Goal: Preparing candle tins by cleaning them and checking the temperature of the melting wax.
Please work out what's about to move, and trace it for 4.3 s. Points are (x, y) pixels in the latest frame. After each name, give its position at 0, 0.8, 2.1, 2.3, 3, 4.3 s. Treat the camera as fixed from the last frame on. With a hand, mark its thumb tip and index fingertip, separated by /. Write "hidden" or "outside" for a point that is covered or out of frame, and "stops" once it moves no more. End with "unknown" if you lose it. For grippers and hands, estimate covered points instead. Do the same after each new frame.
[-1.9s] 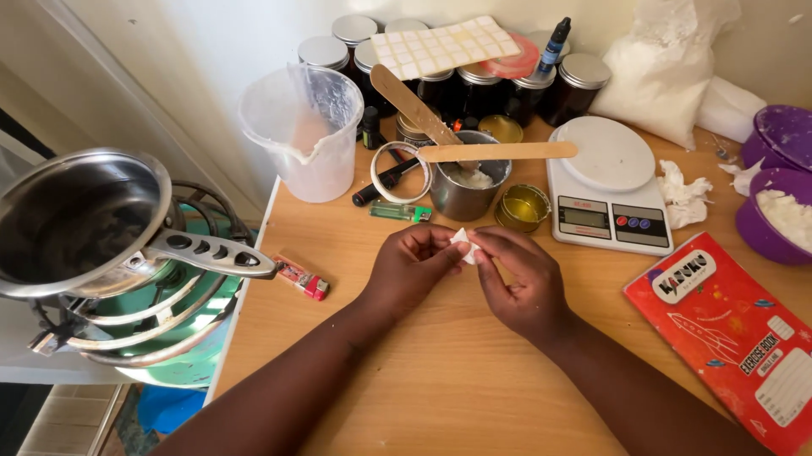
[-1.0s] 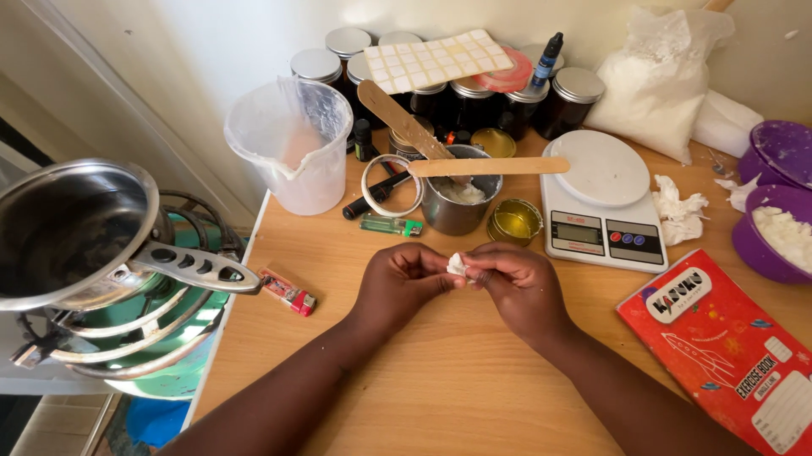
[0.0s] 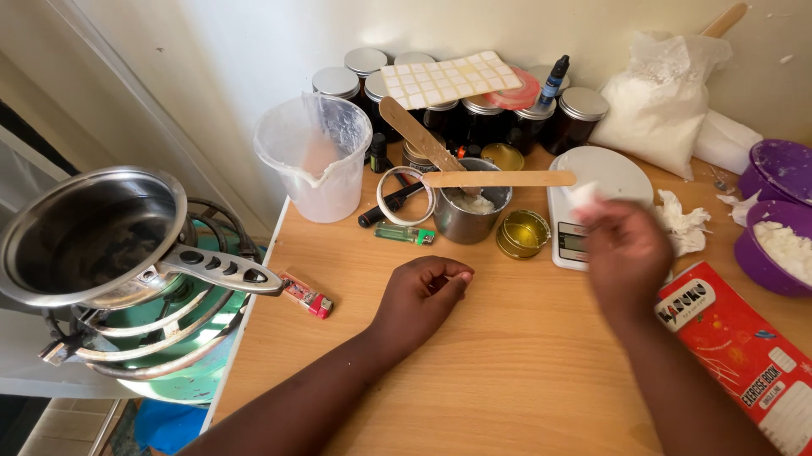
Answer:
steel saucepan with handle: (95, 238) (95, 238) (97, 240) (101, 241) (101, 243) (385, 296)
left hand: (467, 277)/(469, 280) (273, 241)/(190, 245) (187, 221)/(185, 231) (186, 210)/(181, 245) (215, 237)/(191, 259) (504, 365)/(473, 388)
right hand: (596, 221)/(595, 204) (667, 197)/(693, 185) (564, 224)/(553, 218) (563, 227)/(551, 221) (547, 233)/(535, 227) (549, 237)/(536, 230)

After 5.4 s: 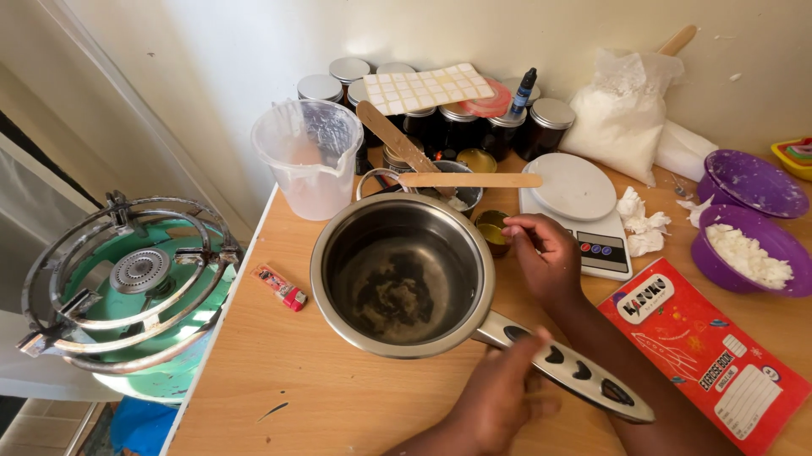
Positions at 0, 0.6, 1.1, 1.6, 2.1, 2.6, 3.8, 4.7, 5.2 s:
steel saucepan with handle: (402, 275) (402, 275) (402, 275) (402, 275) (402, 275) (402, 275) (406, 281) (424, 279) (424, 279)
green lighter: hidden hidden hidden hidden hidden hidden (297, 291) (254, 249) (193, 226)
left hand: (553, 381)/(556, 337) (330, 226)/(341, 186) (315, 236)/(325, 210) (319, 234)/(335, 216) (344, 257)/(366, 234) (340, 237)/(342, 224) (326, 240)/(313, 252) (237, 200)/(248, 208) (189, 196)/(206, 198)
right hand: (516, 229)/(506, 222) (501, 246)/(482, 231) (495, 245)/(472, 217) (502, 245)/(482, 231) (499, 239)/(481, 229) (497, 244)/(480, 234) (559, 235)/(511, 284) (729, 234)/(688, 185) (201, 252)/(204, 219)

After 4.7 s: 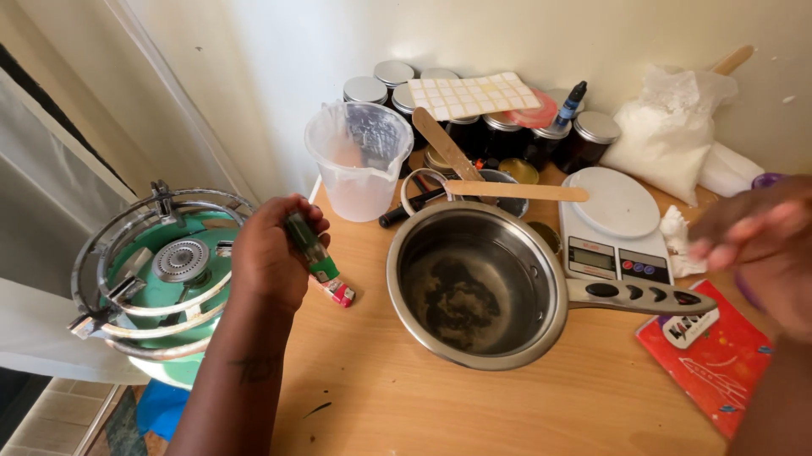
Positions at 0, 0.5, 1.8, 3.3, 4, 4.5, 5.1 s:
green lighter: (311, 248) (259, 223) (231, 201) (180, 233) (190, 207) (197, 187) (240, 209)
left hand: (295, 198)/(304, 207) (249, 192)/(265, 195) (198, 334)/(165, 338) (185, 346)/(177, 343) (187, 342)/(173, 337) (185, 345)/(178, 338) (190, 328)/(141, 319)
right hand: outside/(774, 212) (260, 248)/(264, 215) (214, 198)/(214, 206) (171, 231)/(205, 250) (200, 221)/(218, 239) (220, 166)/(191, 209) (258, 250)/(247, 200)

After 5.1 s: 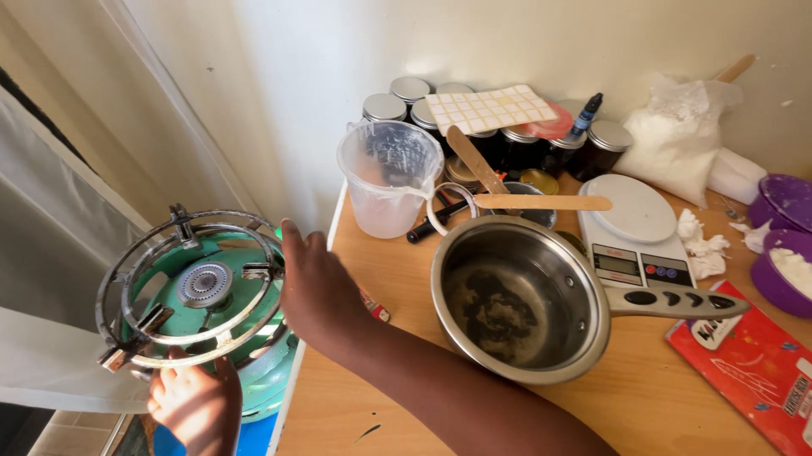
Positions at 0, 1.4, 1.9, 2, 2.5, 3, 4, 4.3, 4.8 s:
steel saucepan with handle: (520, 299) (520, 304) (516, 298) (513, 294) (360, 260) (207, 241) (141, 252) (154, 247) (165, 245)
green lighter: (280, 234) (391, 248) stops
clear plastic measuring jug: (388, 176) (388, 176) (388, 176) (388, 176) (388, 176) (355, 172) hidden hidden hidden
left hand: (220, 354)/(170, 348) (462, 321)/(452, 312) (434, 304)/(437, 302) (427, 302)/(430, 298) (244, 254)/(264, 251) (108, 236)/(82, 271) outside (7, 267)/outside (27, 264)/(13, 280)
right hand: (298, 274)/(285, 224) (622, 318)/(617, 288) (687, 321)/(680, 282) (694, 320)/(690, 280) (553, 259)/(547, 255) (382, 251)/(384, 252) (321, 254)/(312, 252) (338, 253)/(322, 254) (347, 252)/(331, 252)

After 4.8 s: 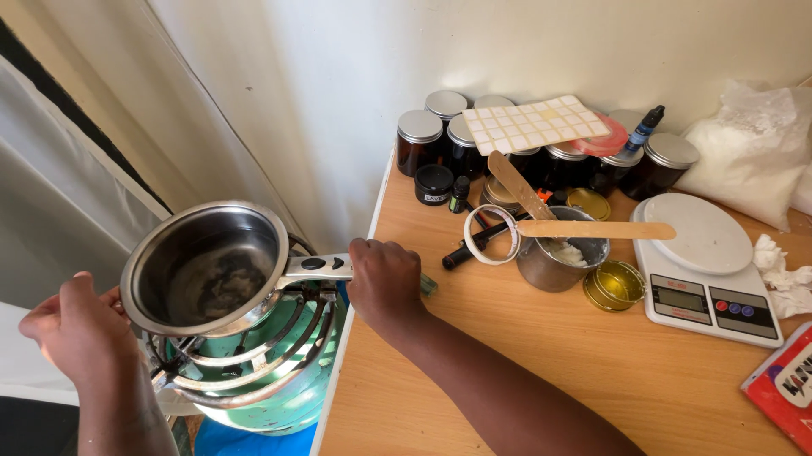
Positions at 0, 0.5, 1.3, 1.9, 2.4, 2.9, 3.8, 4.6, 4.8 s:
red lighter: (438, 359) (438, 359) (438, 359) (438, 359) (438, 359) (443, 316) (448, 278) (464, 306) (464, 306)
left hand: (81, 287)/(69, 302) (100, 291)/(74, 298) (285, 280)/(258, 262) (374, 241)/(367, 249) (368, 240)/(372, 242) (363, 241)/(374, 241) (364, 245)/(372, 244) (427, 273)/(417, 261) (448, 290)/(428, 269)
right hand: (381, 274)/(365, 275) (377, 270)/(366, 273) (386, 275)/(372, 271) (455, 278)/(450, 269) (444, 288)/(436, 275) (410, 372)/(401, 355) (432, 314)/(432, 307) (473, 275)/(471, 257) (474, 275)/(479, 244)

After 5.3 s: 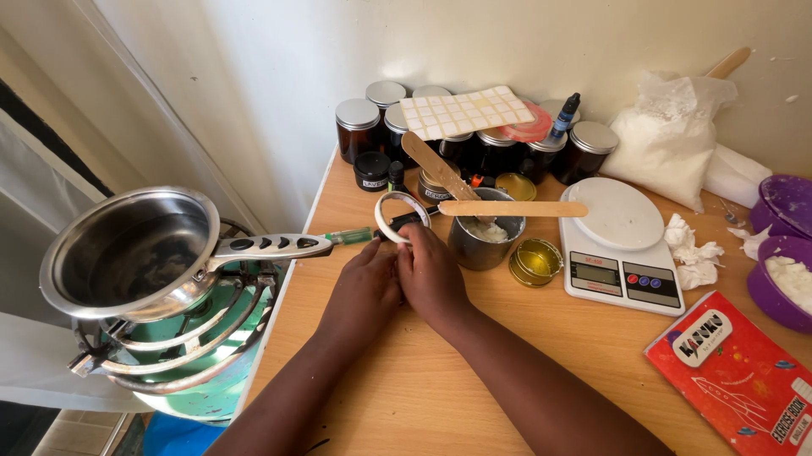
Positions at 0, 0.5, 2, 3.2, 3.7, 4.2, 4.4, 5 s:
silver metal lid ring: (402, 217) (391, 221) (417, 236) stops
left hand: (400, 275)/(405, 260) (395, 282)/(404, 272) (372, 274)/(372, 265) (320, 242)/(281, 274) (260, 223)/(273, 229) (263, 221)/(272, 228) (264, 219)/(271, 230) (261, 224)/(269, 239)
right hand: (402, 244)/(399, 233) (397, 240)/(392, 224) (401, 263)/(402, 257) (398, 256)/(397, 254) (395, 255)/(392, 253) (394, 252)/(391, 248) stops

